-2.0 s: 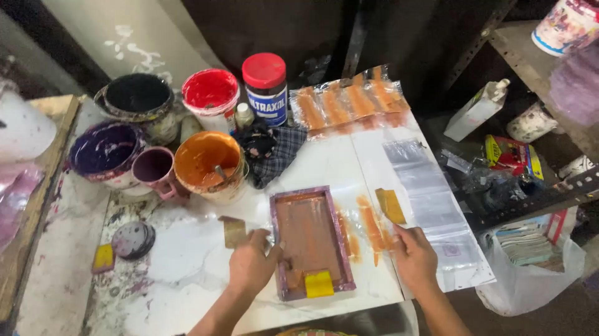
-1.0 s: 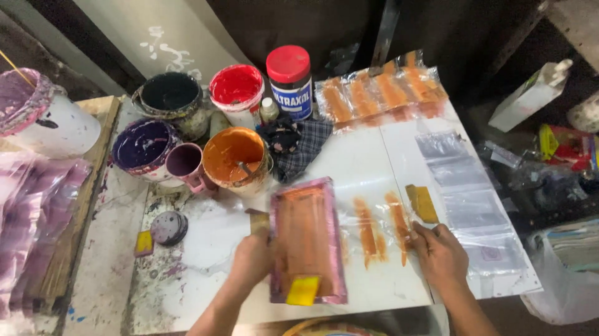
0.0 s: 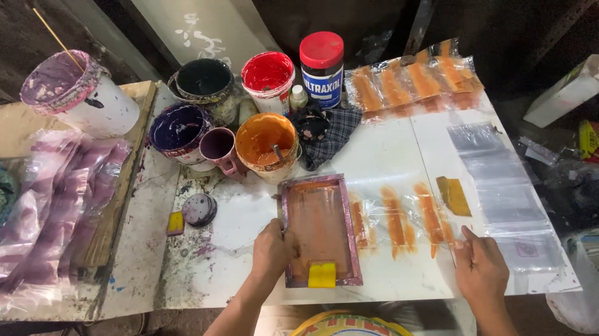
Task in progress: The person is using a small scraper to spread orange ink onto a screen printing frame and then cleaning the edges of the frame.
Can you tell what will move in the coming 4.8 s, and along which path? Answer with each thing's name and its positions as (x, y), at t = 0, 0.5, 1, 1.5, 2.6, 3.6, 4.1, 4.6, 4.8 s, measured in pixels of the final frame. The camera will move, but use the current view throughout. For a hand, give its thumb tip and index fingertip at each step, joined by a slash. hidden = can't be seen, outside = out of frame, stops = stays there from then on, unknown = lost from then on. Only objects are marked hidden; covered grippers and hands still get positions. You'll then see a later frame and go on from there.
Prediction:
purple-edged screen printing frame: (320, 231) (321, 230) (322, 230) (317, 223) (267, 233) (285, 233) (320, 230) stops
left hand: (285, 235)/(282, 240) (287, 233)/(282, 237) (289, 232)/(285, 236) (285, 227)/(282, 228) (232, 248)/(233, 249) (247, 243)/(245, 248) (286, 231)/(284, 235) (289, 231)/(285, 235) (291, 232)/(285, 235)
right hand: (466, 245)/(466, 229) (465, 244)/(467, 230) (465, 244)/(468, 232) (467, 243)/(469, 233) (425, 258)/(429, 237) (316, 275)/(318, 237) (394, 266)/(399, 245) stops

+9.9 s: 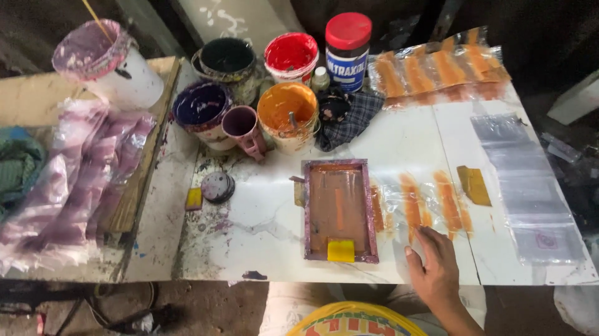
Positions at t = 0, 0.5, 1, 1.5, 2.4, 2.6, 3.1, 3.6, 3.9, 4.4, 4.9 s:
small yellow scraper: (341, 250) (339, 257) (344, 235) (337, 176) (322, 183) (324, 216) (337, 257) (349, 186) (350, 189) (338, 209) (339, 177)
right hand: (409, 250)/(417, 231) (343, 269)/(342, 254) (348, 239)/(348, 236) (346, 180)/(346, 178) (325, 186)/(334, 190) (328, 217)/(335, 220) (343, 256)/(352, 256) (352, 191)/(356, 191) (352, 190)/(358, 189) (340, 210)/(344, 209) (339, 185)/(345, 185)

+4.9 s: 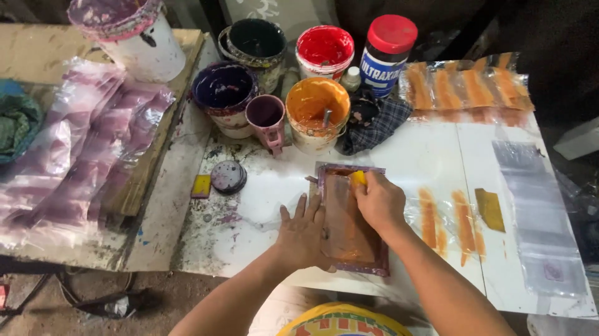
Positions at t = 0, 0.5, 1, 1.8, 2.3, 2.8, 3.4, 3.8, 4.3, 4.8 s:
small yellow scraper: (358, 179) (356, 180) (348, 183) (353, 175) (350, 177) (351, 238) (362, 193) (347, 179) (344, 259) (365, 184)
right hand: (357, 188)/(364, 189) (358, 188)/(363, 188) (352, 187)/(355, 188) (360, 180)/(362, 181) (354, 180)/(361, 186) (362, 244)/(361, 244) (365, 199)/(366, 198) (352, 183)/(355, 184) (350, 260)/(347, 256) (366, 187)/(370, 185)

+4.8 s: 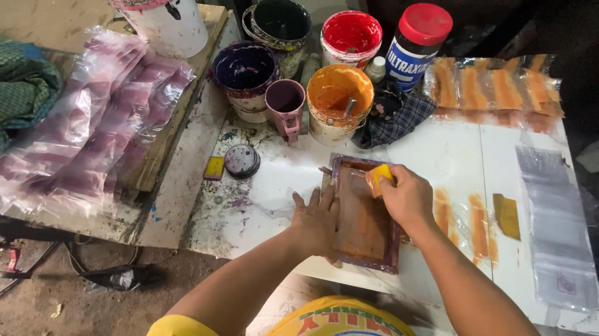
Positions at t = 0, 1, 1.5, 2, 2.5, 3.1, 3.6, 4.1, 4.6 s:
small yellow scraper: (379, 178) (370, 181) (361, 177) (351, 245) (373, 176) (365, 172) (349, 199) (351, 252) (378, 173)
left hand: (341, 263)/(337, 201) (340, 263)/(338, 203) (344, 261)/(338, 202) (344, 265)/(339, 199) (345, 262)/(338, 202) (341, 261)/(336, 200) (342, 260)/(338, 189) (345, 264)/(338, 194) (343, 264)/(338, 197)
right hand: (380, 181)/(384, 179) (373, 185)/(380, 185) (366, 181)/(372, 187) (360, 250)/(358, 249) (376, 183)/(380, 180) (368, 180)/(373, 181) (355, 200)/(359, 205) (357, 245)/(362, 251) (376, 184)/(384, 184)

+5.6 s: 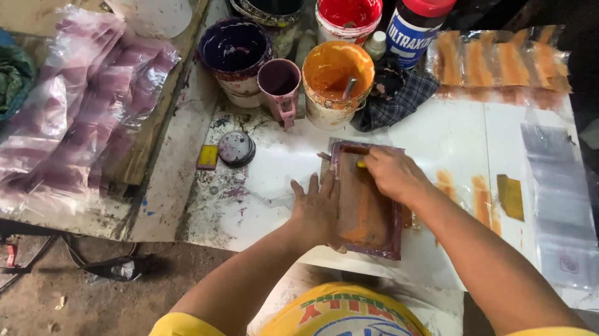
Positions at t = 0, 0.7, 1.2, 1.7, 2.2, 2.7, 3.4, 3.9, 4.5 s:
small yellow scraper: (362, 163) (356, 204) (369, 172) (362, 153) (356, 229) (378, 173) (365, 165) (361, 156) (352, 220)
right hand: (369, 163)/(372, 172) (351, 211)/(354, 214) (368, 178)/(374, 179) (370, 156)/(374, 160) (370, 229)/(362, 230) (374, 179)/(379, 175) (367, 175)/(373, 175) (367, 162)/(371, 165) (354, 220)/(360, 227)

